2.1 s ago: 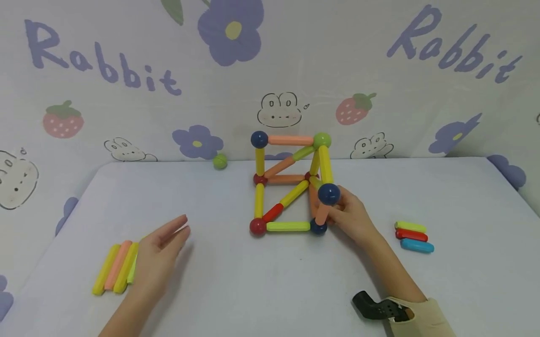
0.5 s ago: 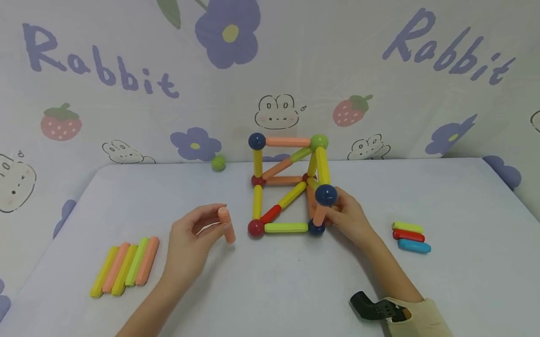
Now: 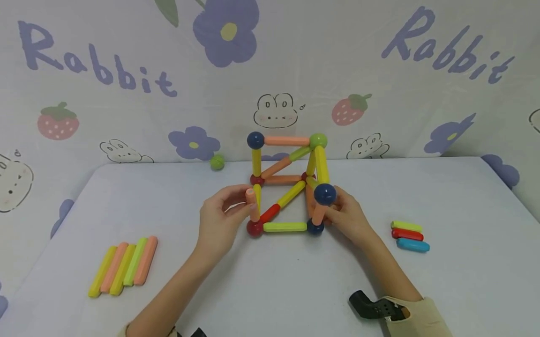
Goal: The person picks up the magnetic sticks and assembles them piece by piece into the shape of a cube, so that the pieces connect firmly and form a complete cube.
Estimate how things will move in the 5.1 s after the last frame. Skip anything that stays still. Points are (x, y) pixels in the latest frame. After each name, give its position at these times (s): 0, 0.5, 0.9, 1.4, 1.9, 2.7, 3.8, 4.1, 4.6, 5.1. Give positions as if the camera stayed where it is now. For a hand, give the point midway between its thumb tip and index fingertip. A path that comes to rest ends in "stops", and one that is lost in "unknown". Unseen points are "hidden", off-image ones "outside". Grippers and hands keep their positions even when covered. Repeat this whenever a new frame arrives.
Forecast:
green magnetic ball: (217, 162) (217, 162) (217, 162) (217, 162) (218, 162) (215, 162) (236, 172) (247, 181) (251, 186) (251, 185)
left hand: (260, 194) (258, 191) (235, 165) (224, 156) (225, 159) (226, 161) (245, 171) (254, 179) (259, 184) (243, 189)

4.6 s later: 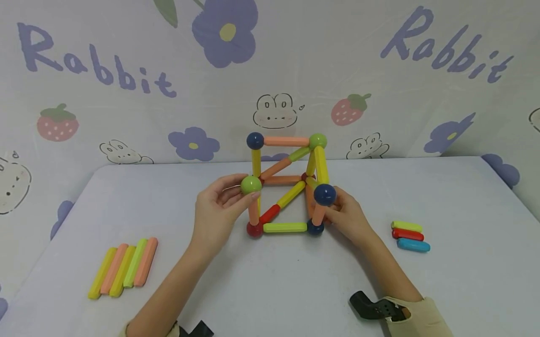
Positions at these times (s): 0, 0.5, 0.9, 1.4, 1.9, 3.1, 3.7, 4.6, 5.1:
long peach magnetic stick: (146, 262) (146, 262) (146, 262) (146, 262) (150, 255) (197, 238) (220, 188) (247, 169) (252, 165)
left hand: (259, 185) (242, 190) (202, 208) (170, 232) (173, 237) (210, 219) (225, 179) (251, 162) (257, 158)

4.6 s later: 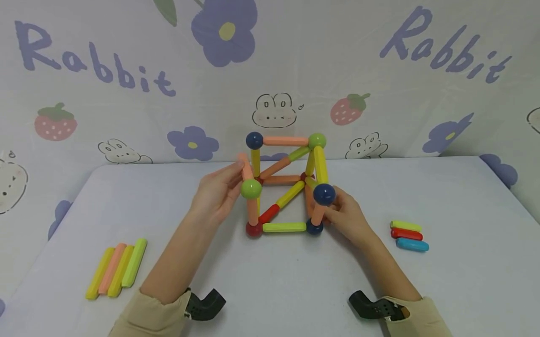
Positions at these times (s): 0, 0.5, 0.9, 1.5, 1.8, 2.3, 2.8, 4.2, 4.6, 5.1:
long yellow magnetic stick: (100, 273) (100, 273) (100, 273) (100, 273) (100, 273) (100, 273) (97, 272) (163, 240) (210, 236) (261, 239)
short lime magnetic stick: (406, 226) (406, 226) (406, 226) (406, 226) (406, 226) (406, 226) (404, 225) (381, 211) (365, 214) (342, 221)
left hand: (250, 161) (256, 157) (257, 157) (212, 186) (172, 203) (119, 233) (129, 244) (195, 222) (236, 224) (278, 230)
right hand: (317, 196) (317, 196) (316, 197) (336, 194) (365, 198) (393, 209) (395, 218) (374, 205) (359, 208) (338, 216)

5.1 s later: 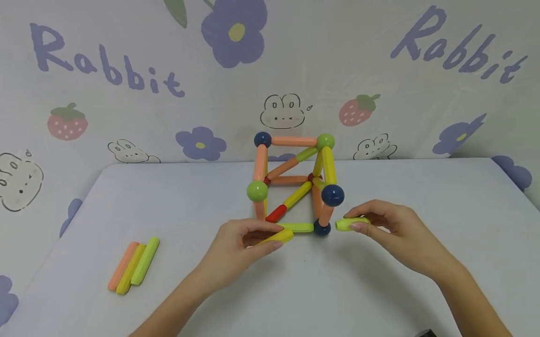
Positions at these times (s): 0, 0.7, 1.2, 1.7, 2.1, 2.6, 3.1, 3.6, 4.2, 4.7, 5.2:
long yellow magnetic stick: (272, 242) (293, 244) (295, 244) (292, 241) (293, 242) (277, 233) (244, 180) (228, 169) (248, 183) (253, 180) hidden
short lime magnetic stick: (352, 224) (334, 234) (334, 242) (335, 226) (330, 226) (316, 199) (257, 128) (213, 128) (240, 160) (252, 163) hidden
left hand: (286, 231) (308, 235) (308, 235) (306, 232) (306, 232) (294, 214) (256, 159) (232, 149) (252, 172) (260, 177) (264, 175)
right hand: (346, 217) (327, 228) (322, 236) (336, 219) (336, 216) (342, 200) (329, 190) (329, 192) unknown

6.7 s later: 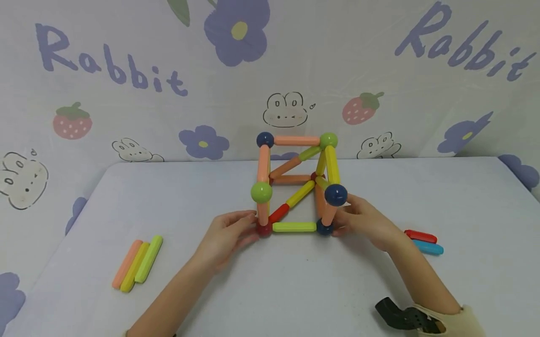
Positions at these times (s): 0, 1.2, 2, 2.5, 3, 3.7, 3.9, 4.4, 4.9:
long peach magnetic stick: (127, 264) hidden (128, 263) (165, 242) (242, 224) (274, 198) (274, 193) (283, 189) (283, 188)
left hand: (261, 210) (165, 225) (152, 242) (183, 221) (249, 205) (273, 185) (272, 181) (279, 177) (253, 193)

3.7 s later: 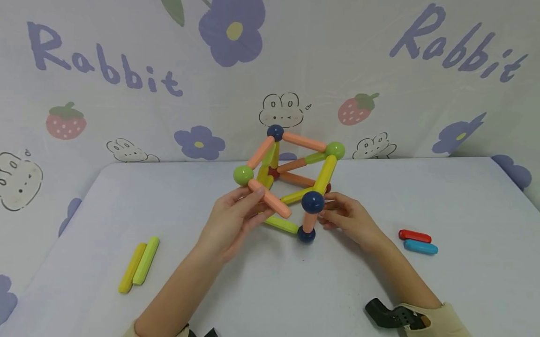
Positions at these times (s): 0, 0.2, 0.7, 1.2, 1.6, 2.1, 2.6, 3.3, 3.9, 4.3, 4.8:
long peach magnetic stick: (270, 198) (270, 194) (279, 189) stops
long yellow magnetic stick: (132, 268) (132, 268) (132, 268) (132, 268) (132, 268) (132, 268) (134, 265) (182, 236) (247, 231) (270, 228) (281, 231)
short red magnetic stick: (415, 237) (415, 237) (415, 237) (415, 237) (415, 237) (415, 237) (413, 233) (391, 220) (353, 213) (335, 213) (324, 222)
left hand: (269, 186) (268, 182) (275, 178) (249, 194) (190, 215) (162, 238) (159, 242) (208, 220) (268, 220) (289, 218) (299, 222)
right hand: (320, 203) (319, 202) (319, 202) (332, 201) (374, 206) (399, 226) (400, 225) (378, 214) (345, 209) (328, 209) (317, 218)

